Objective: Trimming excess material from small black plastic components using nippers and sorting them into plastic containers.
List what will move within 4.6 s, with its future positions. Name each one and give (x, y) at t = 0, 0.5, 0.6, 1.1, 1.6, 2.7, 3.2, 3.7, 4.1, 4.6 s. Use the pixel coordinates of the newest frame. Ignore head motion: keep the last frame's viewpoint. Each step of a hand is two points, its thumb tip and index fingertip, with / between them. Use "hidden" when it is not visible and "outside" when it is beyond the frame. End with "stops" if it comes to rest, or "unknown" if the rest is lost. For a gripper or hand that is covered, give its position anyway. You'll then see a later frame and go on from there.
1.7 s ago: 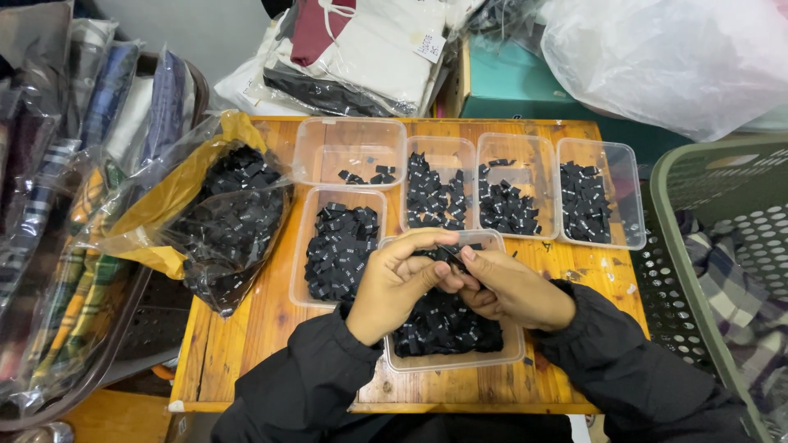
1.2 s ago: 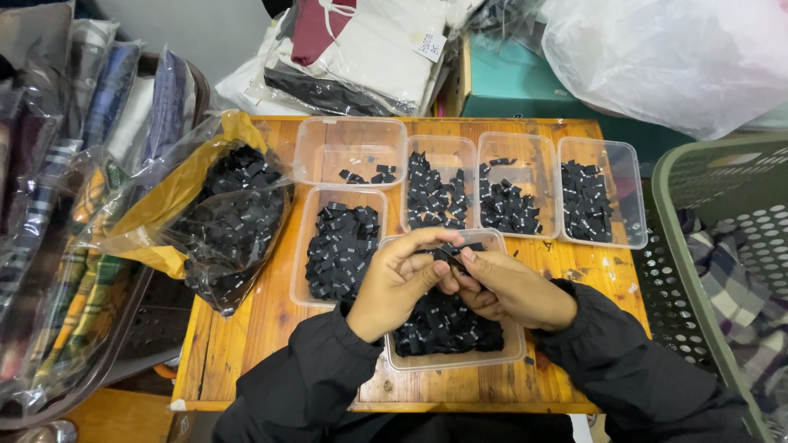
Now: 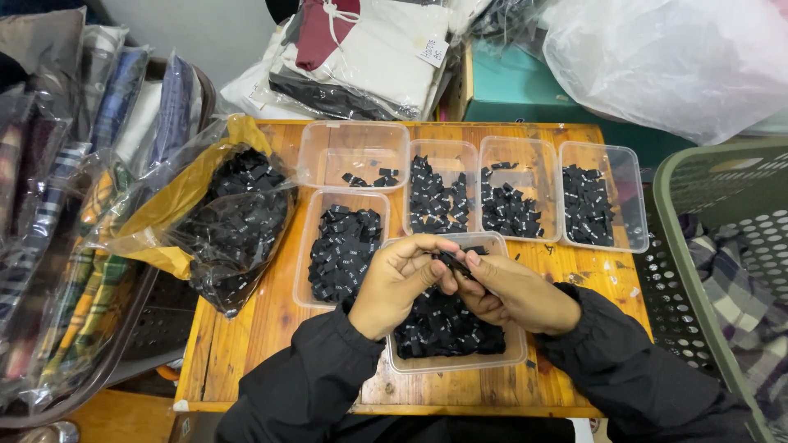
black and silver nippers: (462, 266) (462, 267) (463, 267) (464, 268) (465, 269) (464, 268) (463, 267) (462, 267) (461, 265) (500, 246)
left hand: (445, 260)/(455, 243) (447, 261)/(448, 251) (447, 260)/(448, 252) (450, 259)/(450, 256) (451, 262)/(452, 261) (448, 258)/(449, 258) (440, 253)/(441, 250) (444, 254)/(445, 252) (447, 258)/(448, 254) (446, 260)/(455, 250)
right hand: (463, 245)/(474, 290) (467, 248)/(476, 292) (468, 248)/(477, 292) (469, 248)/(476, 288) (469, 248)/(476, 289) (468, 249)/(475, 292) (469, 249)/(475, 292) (467, 247)/(475, 290) (466, 246)/(476, 288) (463, 268)/(462, 249)

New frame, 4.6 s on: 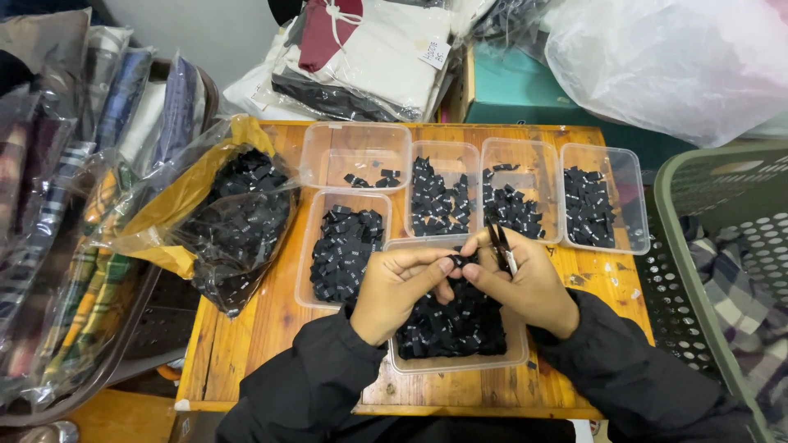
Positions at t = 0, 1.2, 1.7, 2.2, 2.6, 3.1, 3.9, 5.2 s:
black and silver nippers: (502, 247) (502, 257) (503, 248) (502, 243) (498, 240) (496, 234) (461, 257) (461, 261)
left hand: (448, 261)/(458, 251) (456, 270)/(464, 279) (457, 277)/(456, 271) (459, 274)/(459, 267) (457, 275)/(456, 267) (448, 261)/(451, 259) (443, 255)/(445, 252) (445, 259)/(445, 254)
right hand: (466, 269)/(464, 250) (456, 261)/(455, 265) (462, 267)/(462, 260) (463, 265)/(461, 255) (467, 261)/(465, 257) (477, 247)/(467, 254) (464, 244)/(476, 289) (461, 243)/(478, 291)

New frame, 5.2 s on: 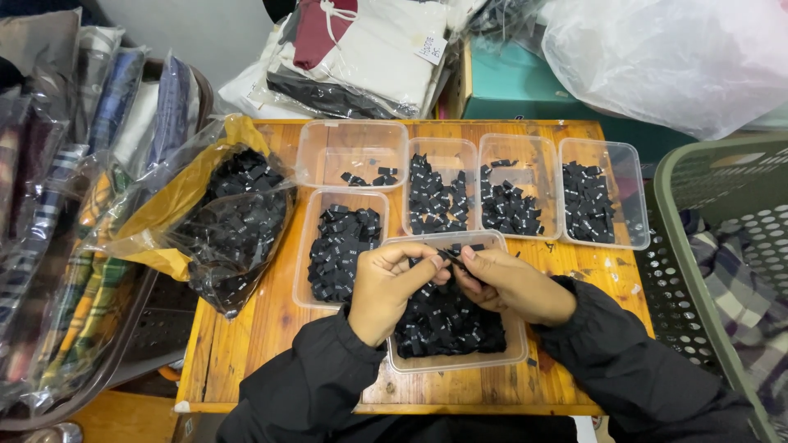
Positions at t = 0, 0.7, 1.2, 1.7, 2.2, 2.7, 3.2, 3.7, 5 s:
black and silver nippers: (458, 260) (456, 260) (454, 260) (492, 238) (509, 227) (607, 166) (607, 160) (500, 247) (499, 242)
small black tag piece: (445, 255) (445, 255) (445, 256) (450, 255) (467, 250) (588, 182) hidden hidden hidden
small black tag piece: hidden hidden hidden hidden hidden (446, 255) (455, 255) (464, 255) (470, 217)
left hand: (442, 258)/(442, 253) (443, 260)/(443, 256) (443, 259)/(443, 256) (443, 256)/(453, 253) (440, 260)/(457, 252) (450, 263)/(445, 246) (466, 279)/(466, 264) (463, 273)/(461, 247) (464, 224)/(468, 219)
right hand: (458, 242)/(476, 290) (457, 243)/(478, 289) (456, 242)/(477, 287) (455, 257)/(454, 246) (468, 248)/(470, 234) (588, 178)/(617, 197) (596, 176)/(607, 189) (470, 264)/(466, 264) (509, 220)/(476, 260)

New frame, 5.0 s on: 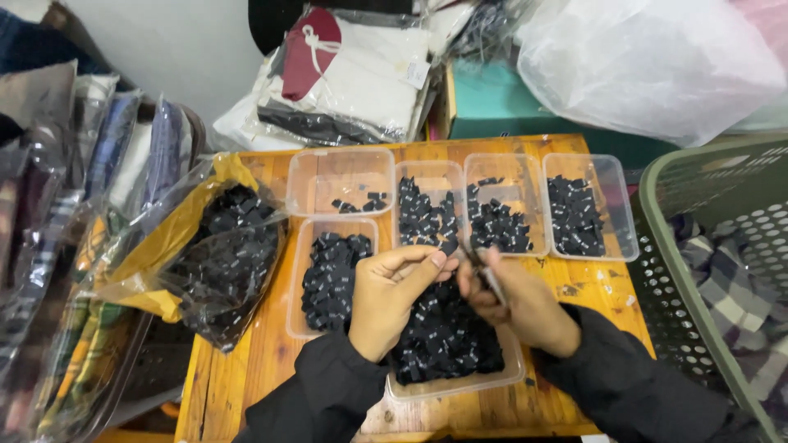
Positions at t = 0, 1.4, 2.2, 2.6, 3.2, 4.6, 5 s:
right hand: (489, 247)/(460, 287) (485, 244)/(473, 292) (479, 240)/(476, 293) (478, 242)/(479, 294) (480, 241)/(482, 296) (480, 243)/(484, 297) (496, 235)/(485, 290)

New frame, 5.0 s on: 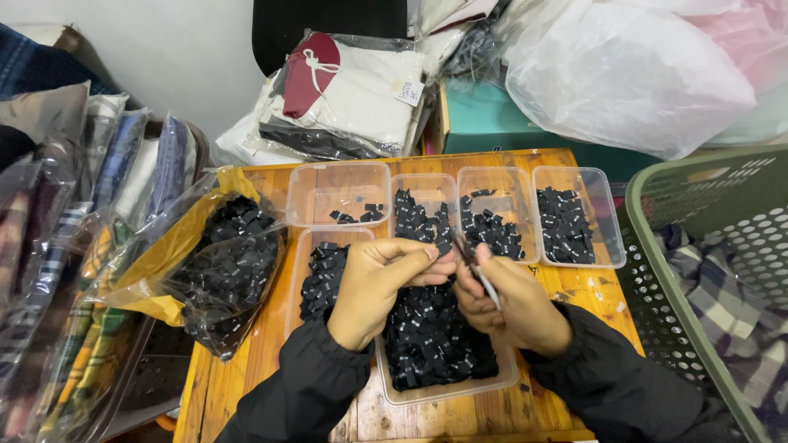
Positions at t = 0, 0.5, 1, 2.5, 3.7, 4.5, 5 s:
black and silver nippers: (475, 266) (471, 262) (464, 266) (466, 269) (494, 242) stops
small black tag piece: (442, 247) (446, 247) (446, 248) (445, 250) (450, 260) (451, 265) (451, 251)
left hand: (437, 254)/(445, 250) (443, 253)/(448, 248) (442, 253)/(445, 249) (442, 253)/(447, 251) (435, 249)/(452, 256) (446, 273)/(449, 259) (453, 260)/(446, 235)
right hand: (485, 240)/(476, 293) (482, 241)/(463, 287) (474, 242)/(466, 294) (475, 246)/(470, 297) (464, 260)/(460, 254) (464, 261)/(460, 256) (456, 260)/(454, 252)

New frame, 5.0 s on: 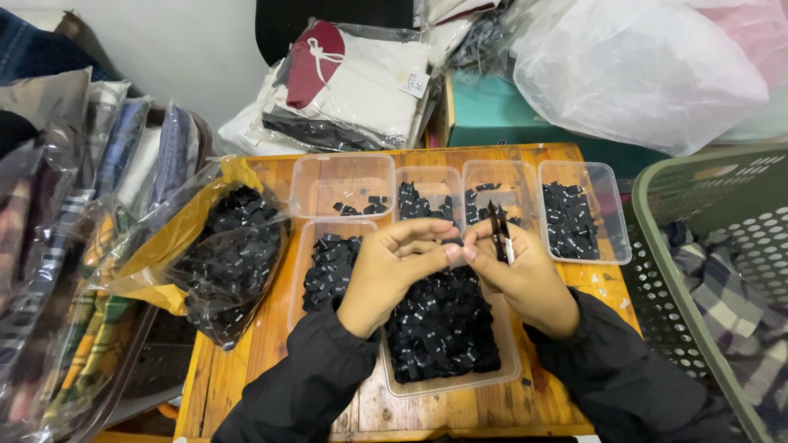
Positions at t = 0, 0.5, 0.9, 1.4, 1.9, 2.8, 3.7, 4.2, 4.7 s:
black and silver nippers: (501, 234) (509, 232) (502, 239) (499, 233) (499, 237) (504, 231) (464, 263) (465, 264) (499, 237)
small black tag piece: (457, 244) (461, 252) (458, 262) (459, 258) (458, 264) (446, 255) (447, 248) stops
left hand: (459, 252)/(453, 227) (459, 260)/(454, 249) (461, 272)/(459, 259) (462, 272)/(457, 228) (461, 275)/(460, 245) (446, 257)/(449, 256) (446, 249)/(448, 240) stops
right hand: (462, 252)/(460, 245) (470, 246)/(466, 238) (454, 260)/(453, 245) (470, 252)/(462, 250) (463, 262)/(461, 257) (486, 243)/(472, 258) (468, 242)/(466, 288) (468, 242)/(467, 289) (483, 243)/(463, 251)

